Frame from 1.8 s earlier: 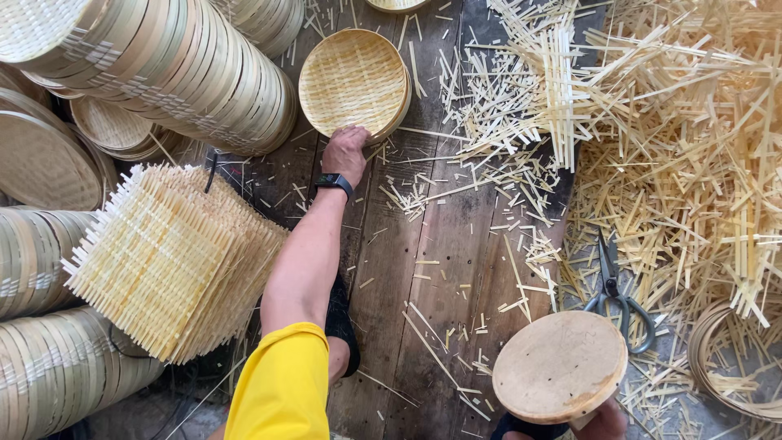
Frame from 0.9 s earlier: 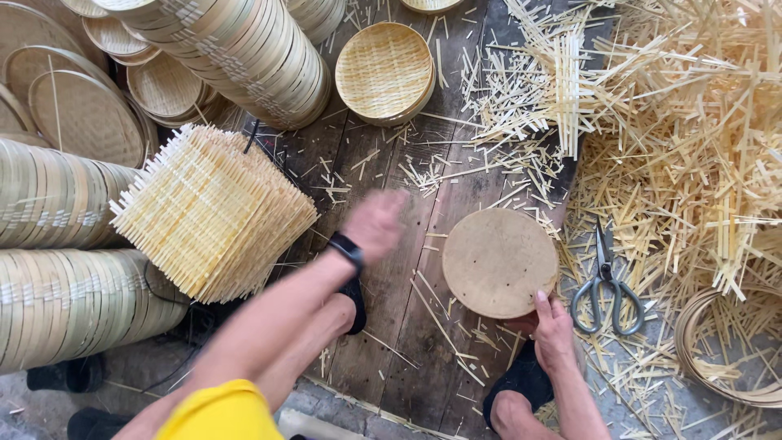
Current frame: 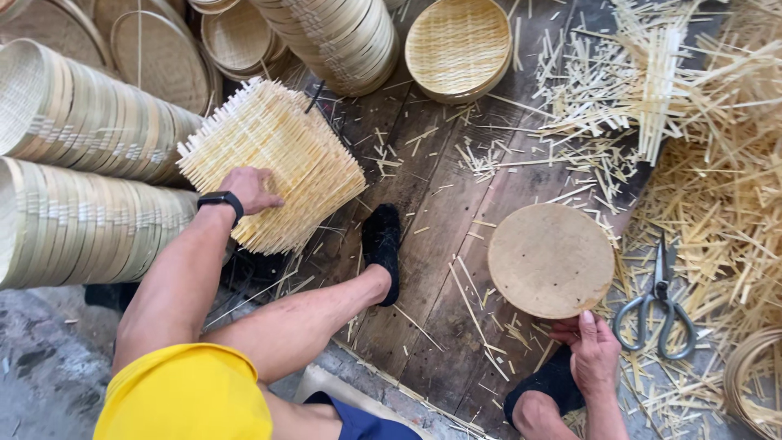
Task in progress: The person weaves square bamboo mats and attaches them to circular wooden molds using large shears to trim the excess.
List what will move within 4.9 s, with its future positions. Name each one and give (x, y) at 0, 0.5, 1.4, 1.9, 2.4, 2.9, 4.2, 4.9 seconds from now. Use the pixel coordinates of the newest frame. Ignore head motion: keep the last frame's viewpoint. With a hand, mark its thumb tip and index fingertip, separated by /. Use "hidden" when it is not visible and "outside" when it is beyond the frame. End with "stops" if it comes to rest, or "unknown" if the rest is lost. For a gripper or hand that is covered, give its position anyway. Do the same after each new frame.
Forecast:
woven bamboo mat: (257, 159) (355, 92) (544, 264) (538, 251) (536, 250) (542, 254) (552, 255) (552, 255)
thin bamboo hoop: hidden hidden hidden hidden hidden hidden (607, 275) (584, 281)
left hand: (282, 201)/(268, 174) (332, 142)/(323, 158) (487, 245)/(478, 232) (478, 232)/(467, 207) (503, 302)/(499, 298) (505, 303)/(501, 296) (530, 200)/(538, 220) (544, 231)/(567, 245)
right hand: (588, 315)/(570, 316) (611, 317)/(596, 309) (592, 302)/(603, 298) (578, 288)/(589, 286) (581, 287)/(593, 285) outside (735, 251)/(690, 267) (658, 250)/(708, 232)

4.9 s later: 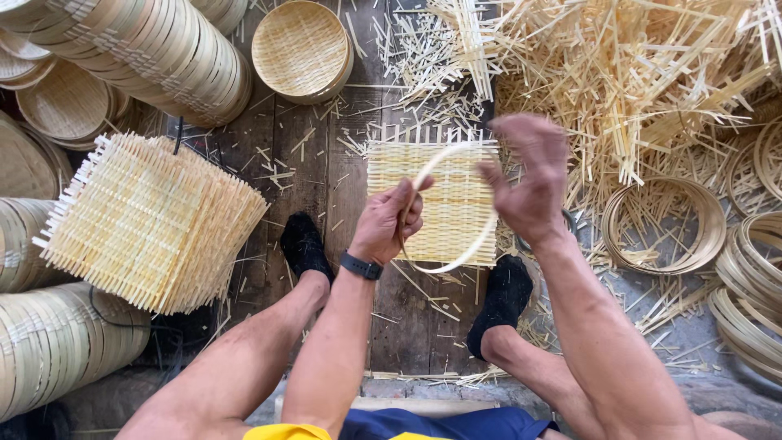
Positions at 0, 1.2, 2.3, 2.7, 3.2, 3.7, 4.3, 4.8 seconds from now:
woven bamboo mat: (435, 199) (435, 199) (435, 199) (435, 199) (435, 199) (435, 199) (435, 199) (429, 174)
thin bamboo hoop: (450, 208) (438, 187) (427, 194) (426, 205) (423, 202) (426, 205) (423, 204) (426, 194)
left hand: (400, 180)/(426, 184) (363, 153)/(375, 173) (354, 170)/(366, 180) (375, 203)/(371, 193) (375, 203)/(368, 197) (377, 204)/(370, 201) (374, 205)/(370, 202) (416, 157)/(411, 142)
right hand: (480, 155)/(505, 124) (517, 153)/(496, 170) (489, 178)/(484, 183) (474, 200)/(481, 197) (474, 197)/(479, 196) (475, 199)/(482, 196) (473, 201)/(480, 196) (393, 246)/(395, 188)

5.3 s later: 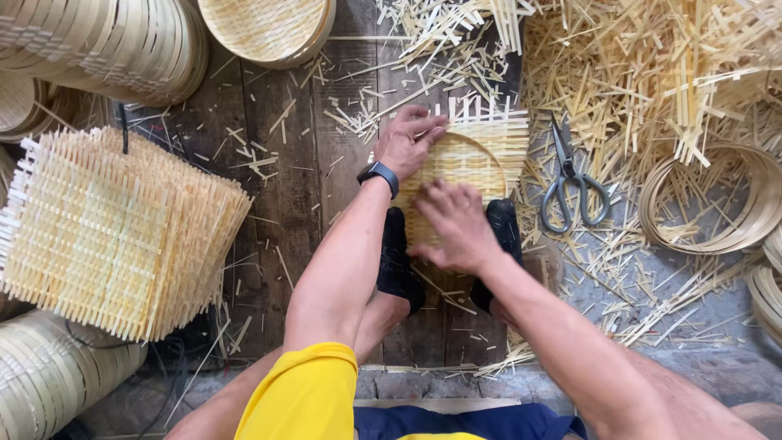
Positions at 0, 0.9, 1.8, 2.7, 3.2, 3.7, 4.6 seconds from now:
round wooden mold: hidden hidden hidden (441, 211) (460, 212) (468, 220) (474, 220)
woven bamboo mat: (458, 169) (439, 193) (432, 201) (441, 217) (457, 216) (465, 222) (468, 225)
thin bamboo hoop: (451, 187) (439, 193) (432, 201) (441, 217) (457, 216) (465, 222) (467, 225)
large metal shears: (569, 178) (569, 178) (569, 178) (552, 188) (549, 220) (523, 200) (525, 196)
left hand: (442, 133)/(443, 122) (439, 121)/(427, 139) (437, 165)/(413, 147) (472, 219)/(402, 188) (470, 238)/(454, 169) (484, 240)/(462, 184) (494, 251)/(472, 179)
right hand: (413, 252)/(418, 200) (476, 130)/(487, 173) (521, 125)/(526, 148) (554, 233)/(576, 213) (549, 248)/(573, 247) (549, 217)/(565, 211) (549, 211)/(569, 202)

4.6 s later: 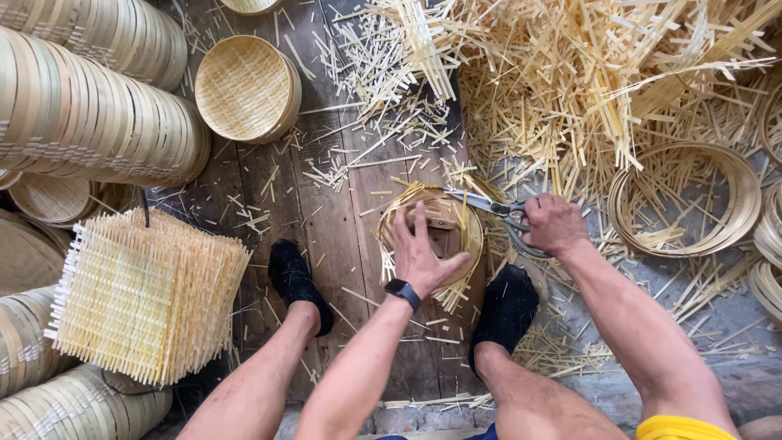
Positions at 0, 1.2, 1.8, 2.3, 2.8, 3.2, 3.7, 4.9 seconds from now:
large metal shears: (503, 211) (495, 206) (501, 209) (499, 205) (496, 207) (498, 204) (487, 210) (485, 203)
left hand: (463, 261)/(425, 199) (461, 254)/(441, 201) (443, 260)/(456, 227) (453, 243)/(406, 208) (450, 258)/(435, 204) (438, 265)/(445, 211) (455, 249)/(421, 204) (437, 278)/(452, 233)

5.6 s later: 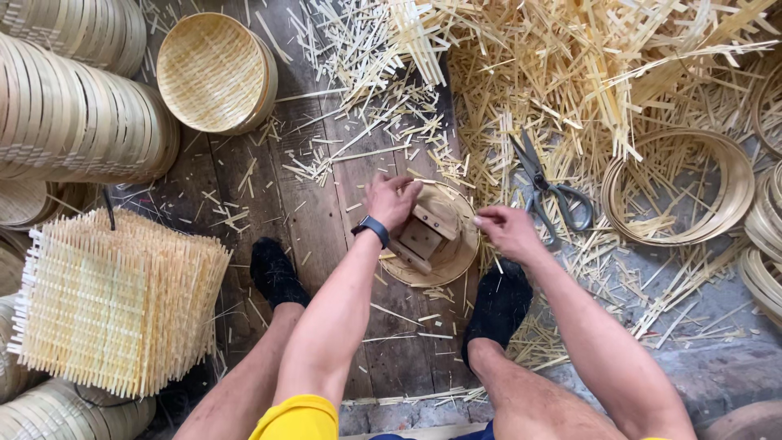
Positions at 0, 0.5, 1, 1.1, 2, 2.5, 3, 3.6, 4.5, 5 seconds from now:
round wooden mold: (428, 233) (433, 234) (427, 241) (427, 241) (426, 230) (447, 229) (455, 218) (475, 268) (489, 272) (491, 270)
woven bamboo mat: (428, 235) (434, 235) (427, 243) (427, 243) (426, 231) (428, 220) (439, 205) (376, 218) (202, 59) (206, 65)
thin bamboo hoop: (428, 235) (434, 235) (427, 243) (427, 243) (426, 231) (431, 221) (442, 207) (375, 218) (202, 59) (206, 65)
left hand: (417, 184)/(409, 180) (427, 184)/(418, 179) (381, 232)/(375, 228) (381, 230)/(374, 228) (402, 261)/(400, 255) (408, 248)/(406, 221) (408, 225)/(410, 201) (382, 194)/(360, 179) (241, 117)/(247, 101) (242, 120)/(250, 106)
right hand: (476, 223)/(479, 216) (472, 214)/(479, 215) (474, 242)/(476, 245) (474, 242)/(477, 245) (464, 254)/(466, 262) (454, 228)/(443, 219) (461, 217)/(437, 217) (514, 266)/(485, 254) (533, 263)/(503, 260) (534, 259)/(506, 256)

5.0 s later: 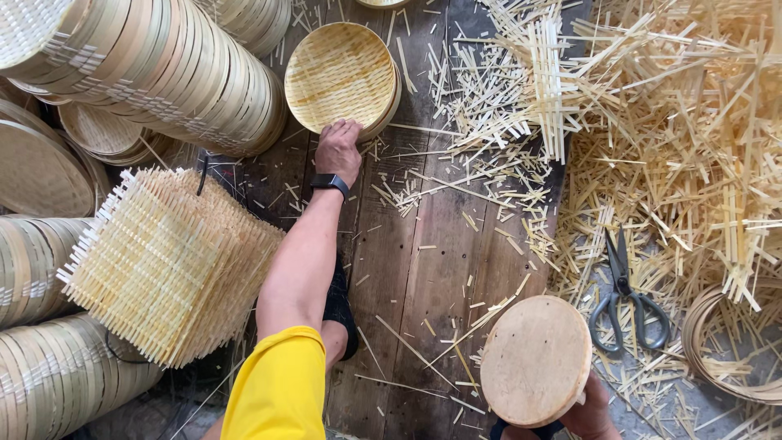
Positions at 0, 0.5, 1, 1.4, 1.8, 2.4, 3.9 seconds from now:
round wooden mold: (536, 359) (518, 325) (504, 290) stops
woven bamboo mat: (340, 78) (341, 80) (341, 80) (341, 80) (342, 65) (345, 73) (355, 88)
thin bamboo hoop: (340, 78) (341, 80) (341, 80) (341, 80) (342, 65) (345, 73) (355, 88)
woven bamboo mat: (147, 265) (147, 265) (147, 265) (147, 265) (147, 265) (147, 265) (171, 271)
left hand: (348, 135)/(360, 125) (475, 269)/(469, 276) (404, 227)/(402, 219) (309, 120)/(297, 119) (298, 92)/(299, 95) (300, 91)/(297, 92) (246, 312)/(205, 268)
right hand: (588, 368)/(552, 349) (568, 336)/(535, 311) (555, 319)/(562, 300) (498, 162)/(500, 154) (398, 56)/(401, 53) (400, 69)/(404, 66) (655, 340)/(659, 319)

